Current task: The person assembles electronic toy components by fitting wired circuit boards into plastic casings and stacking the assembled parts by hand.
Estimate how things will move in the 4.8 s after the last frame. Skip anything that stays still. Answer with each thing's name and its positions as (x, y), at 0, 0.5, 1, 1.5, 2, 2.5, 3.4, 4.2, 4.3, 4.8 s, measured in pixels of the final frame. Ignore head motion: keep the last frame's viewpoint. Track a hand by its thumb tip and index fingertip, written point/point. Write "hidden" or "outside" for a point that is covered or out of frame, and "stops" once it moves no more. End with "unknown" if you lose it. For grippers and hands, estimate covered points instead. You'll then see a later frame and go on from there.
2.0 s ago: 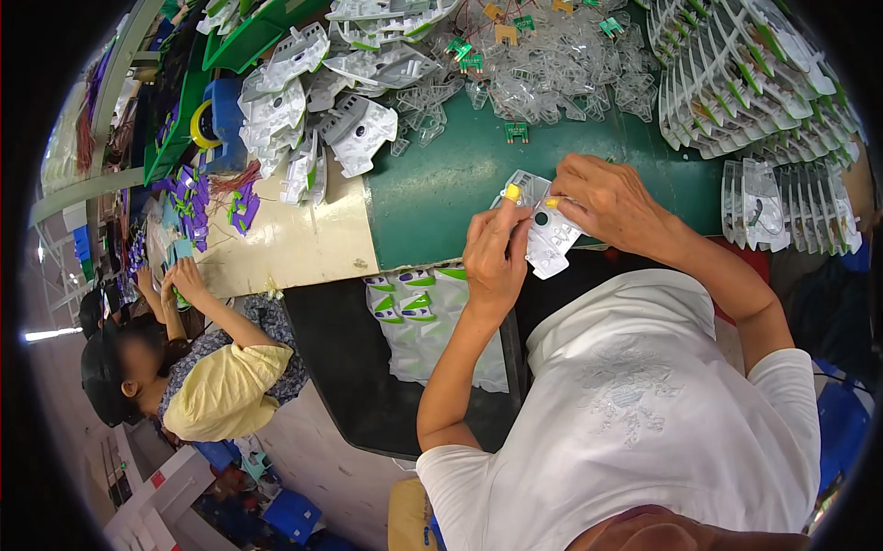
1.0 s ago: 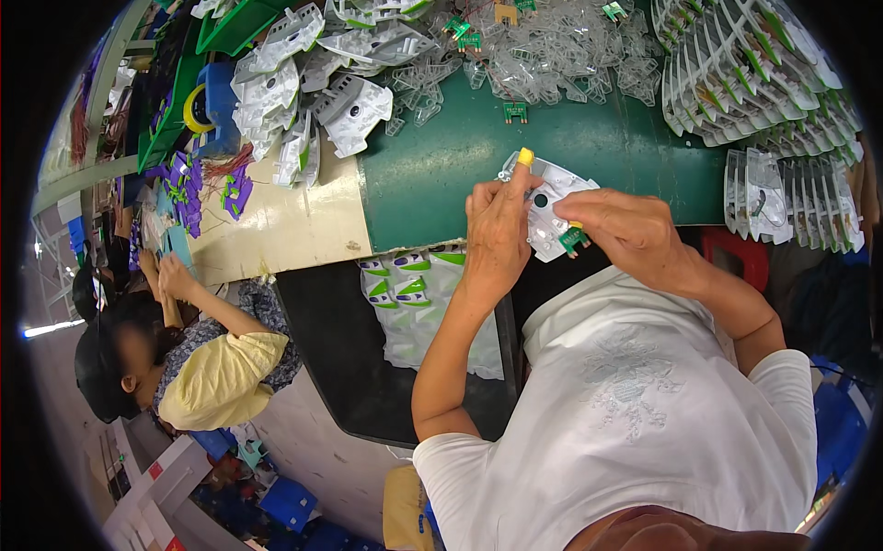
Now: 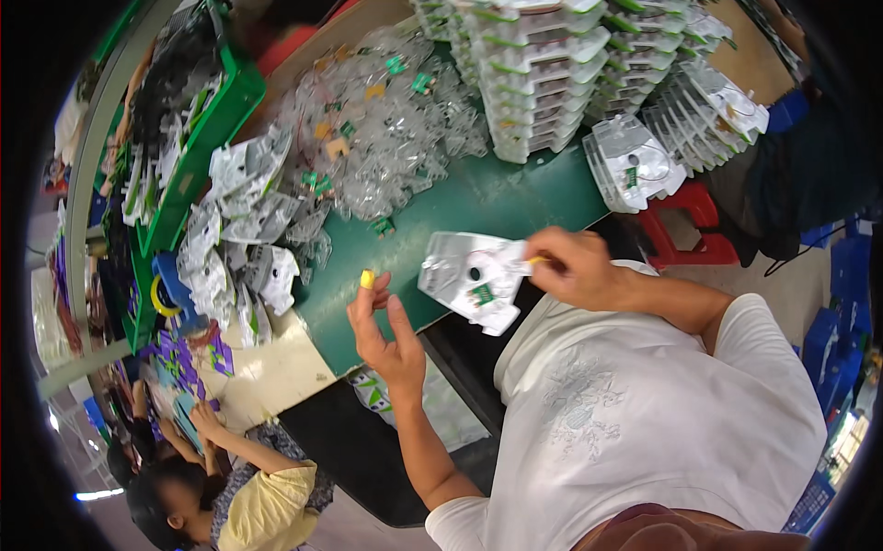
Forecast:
white plastic toy casing: (476, 277) (631, 149) (642, 148) stops
white plastic toy casing: hidden hidden (245, 166) (245, 166) (245, 166) (245, 166) (237, 167) (384, 252) (413, 273) (455, 270)
green circuit board with wire: (481, 295) (628, 164) (638, 164) stops
green circuit board with wire: (384, 227) (384, 227) (384, 227) (383, 208) (476, 264) hidden hidden hidden hidden hidden
left hand: (392, 300)/(364, 274) (465, 265)/(452, 236) (409, 269)/(400, 261) (417, 272)/(409, 266) (395, 270)/(389, 249) (429, 271)/(415, 259) (276, 201)/(249, 175) (404, 285)/(397, 254) (441, 299)/(426, 267) (480, 304)/(460, 293)
right hand: (536, 262)/(530, 253) (676, 178)/(681, 165) (459, 233)/(441, 223) (375, 207)/(374, 203) (466, 267)/(469, 260) (451, 264)/(445, 255) (467, 230)/(466, 224) (478, 227)/(478, 221) (463, 228)/(461, 220) (465, 269)/(457, 260)

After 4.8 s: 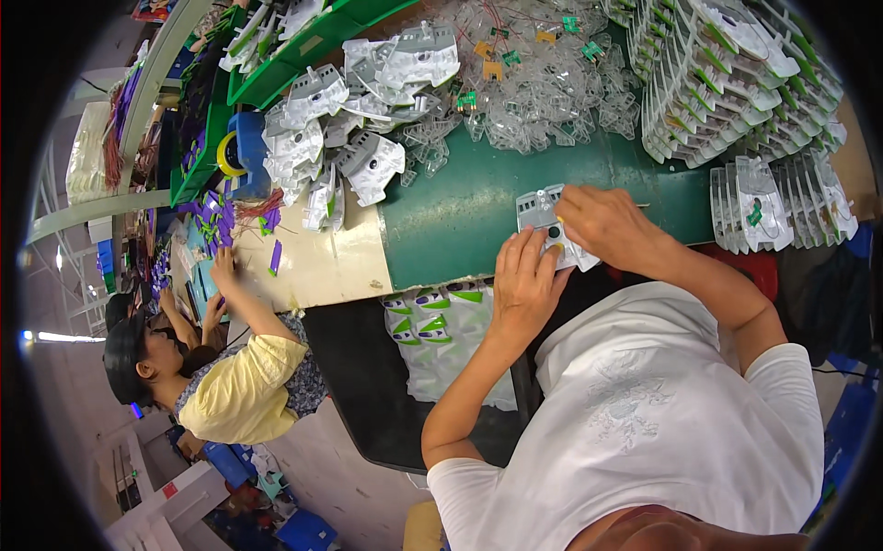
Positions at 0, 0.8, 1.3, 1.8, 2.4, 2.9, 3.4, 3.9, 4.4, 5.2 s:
white plastic toy casing: (555, 227) (550, 229) (550, 227) (550, 227) (550, 224) (562, 237) (561, 232) (564, 234) (564, 231) (742, 213)
green circuit board with wire: hidden hidden hidden hidden hidden hidden hidden hidden (566, 260) (731, 249)
small clear plastic piece: hidden (516, 132) (487, 197) (503, 209) (519, 205) (536, 207) (533, 204) (539, 200) (537, 197) (728, 170)
left hand: (565, 269)/(555, 250) (516, 146)/(522, 124) (482, 199)/(462, 180) (503, 224)/(493, 206) (516, 242)/(516, 220) (535, 241)/(546, 219) (544, 233)/(538, 205) (547, 237)/(556, 192) (545, 234)/(546, 187) (542, 229)/(544, 213)
right hand: (569, 229)/(568, 216) (578, 226)/(570, 222) (581, 224)/(569, 219) (580, 221)/(568, 218) (579, 218)/(559, 211) (577, 225)/(566, 215) (589, 244)/(582, 217) (606, 243)/(582, 235) (605, 256)/(589, 243) (783, 251)/(790, 235)

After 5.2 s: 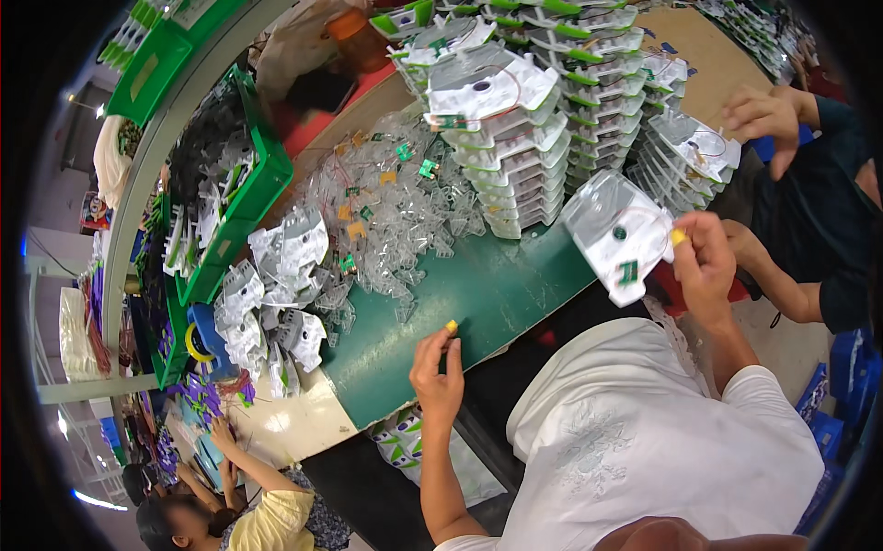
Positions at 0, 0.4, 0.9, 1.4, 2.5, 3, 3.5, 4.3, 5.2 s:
white plastic toy casing: (620, 236) (623, 205) stops
green circuit board with wire: hidden hidden hidden (357, 175) (542, 291) (521, 320) (521, 319) (520, 318) hidden
small clear plastic piece: (586, 207) (596, 180) hidden hidden hidden hidden hidden hidden hidden
left hand: (454, 343)/(450, 330) (470, 343)/(466, 331) (471, 334)/(466, 327) (473, 334)/(469, 327) (435, 331)/(434, 313) (451, 335)/(439, 325) (452, 342)/(439, 336) (480, 302)/(463, 283) (451, 495)/(435, 498)
right hand: (677, 240)/(675, 221) (669, 214)/(665, 196) (442, 293)/(428, 287) (344, 180)/(346, 173) (519, 297)/(502, 297) (509, 335)/(483, 320) (471, 338)/(460, 331) (515, 319)/(512, 315) (489, 292)/(483, 291)

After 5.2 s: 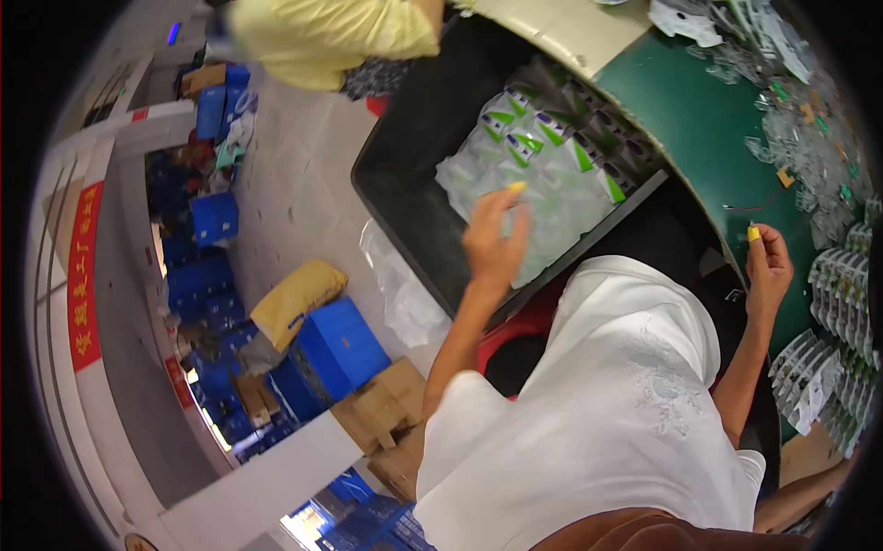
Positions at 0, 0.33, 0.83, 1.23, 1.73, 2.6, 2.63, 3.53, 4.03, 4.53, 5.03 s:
white plastic toy casing: (686, 19) (686, 19) (686, 19) (680, 15) (757, 254) (743, 255) (744, 256) (745, 262) (745, 264) stops
small clear plastic piece: (760, 152) (760, 152) (760, 152) (760, 152) (760, 152) (770, 164) (770, 178) (757, 227) (762, 231) (762, 232) (760, 245)
left hand: (524, 210)/(517, 193) (386, 272)/(370, 264) (639, 117)/(651, 93) (656, 39)/(667, 30) (700, 267)/(717, 266) (738, 173)/(753, 165) (736, 181)/(752, 174) (722, 241)/(746, 230) (721, 243)/(766, 245) (721, 243)/(766, 242) (729, 218)/(762, 211)
right hand: (754, 235)/(752, 226) (750, 228)/(748, 220) (740, 230)/(739, 229) (734, 238)/(735, 235) (763, 282)/(771, 275) (738, 281)/(743, 261) (738, 281)/(744, 259) (731, 285)/(750, 273) (747, 311)/(752, 291) (738, 313)/(748, 298) (739, 307)/(748, 299)

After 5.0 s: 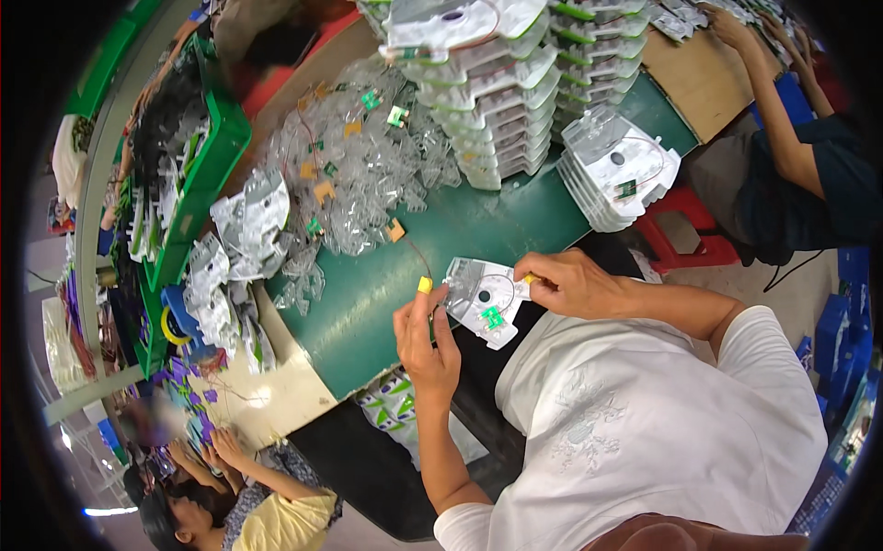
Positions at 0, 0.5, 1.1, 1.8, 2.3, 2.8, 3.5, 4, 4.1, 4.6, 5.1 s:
white plastic toy casing: (486, 298) (520, 290) (626, 150) (626, 150) hidden hidden hidden hidden hidden hidden hidden
white plastic toy casing: (258, 209) (258, 209) (258, 209) (258, 209) (258, 209) (258, 209) (258, 209) (250, 212) (247, 215) (433, 293) (438, 305)
green circuit board with wire: (493, 318) (524, 317) (622, 168) hidden hidden hidden hidden hidden hidden hidden hidden
tan and green circuit board with wire: (395, 230) (395, 230) (395, 230) (395, 230) (402, 237) (446, 241) hidden hidden hidden hidden (488, 228)
small clear plastic piece: (459, 280) (482, 264) hidden hidden hidden hidden hidden hidden hidden hidden hidden
left hand: (438, 313)/(423, 283) (422, 315)/(400, 298) (462, 313)/(455, 303) (437, 340)/(429, 335) (438, 320)/(418, 303) (437, 309)/(414, 294) (430, 265)/(419, 236) (286, 217)/(278, 199) (282, 213)/(273, 195) (472, 317)/(450, 302) (411, 292)/(396, 284)
right hand: (534, 282)/(523, 277) (586, 281)/(577, 274) (697, 187)/(697, 170) (448, 296)/(437, 296) (455, 299)/(443, 297) (457, 302)/(447, 296) (450, 262)/(444, 259) (480, 261)/(480, 258) (482, 262)/(482, 259) (471, 276)/(463, 268) (470, 283)/(460, 280)

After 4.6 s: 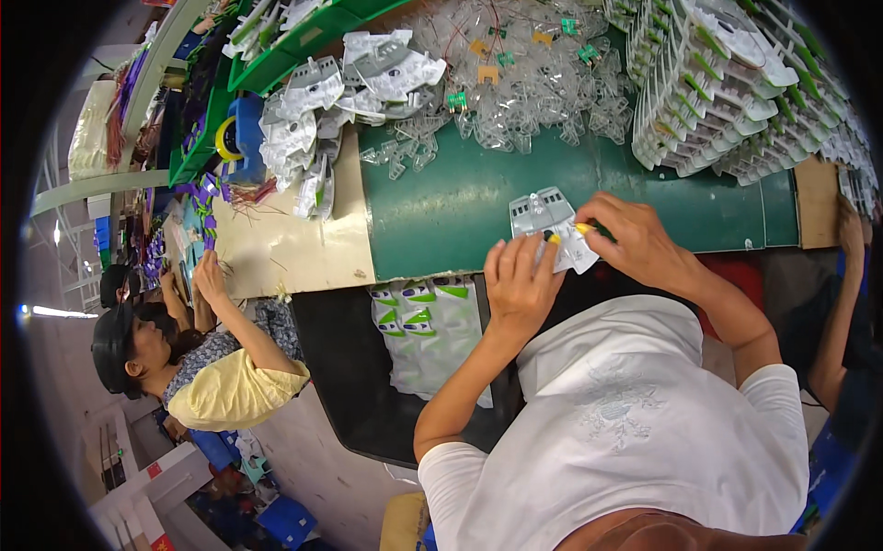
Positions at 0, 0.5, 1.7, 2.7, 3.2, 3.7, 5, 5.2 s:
white plastic toy casing: (555, 227) (548, 241) (548, 242) (554, 245) (556, 248) (558, 246) (746, 231) hidden
tan and green circuit board with wire: hidden (622, 200) hidden hidden hidden hidden (738, 240) hidden
small clear plastic piece: hidden hidden (475, 224) (532, 212) (534, 206) (535, 207) hidden hidden
left hand: (556, 270)/(550, 245) (521, 216)/(514, 200) (490, 229)/(472, 222) (541, 243)/(540, 229) (539, 239)/(541, 204) (541, 242)/(552, 200) unknown
right hand: (589, 232)/(588, 221) (575, 238)/(569, 230) (581, 238)/(565, 228) (570, 225)/(569, 218) (577, 259)/(575, 231) (594, 258)/(579, 248) (766, 269)/(769, 263) (776, 251)/(780, 245)

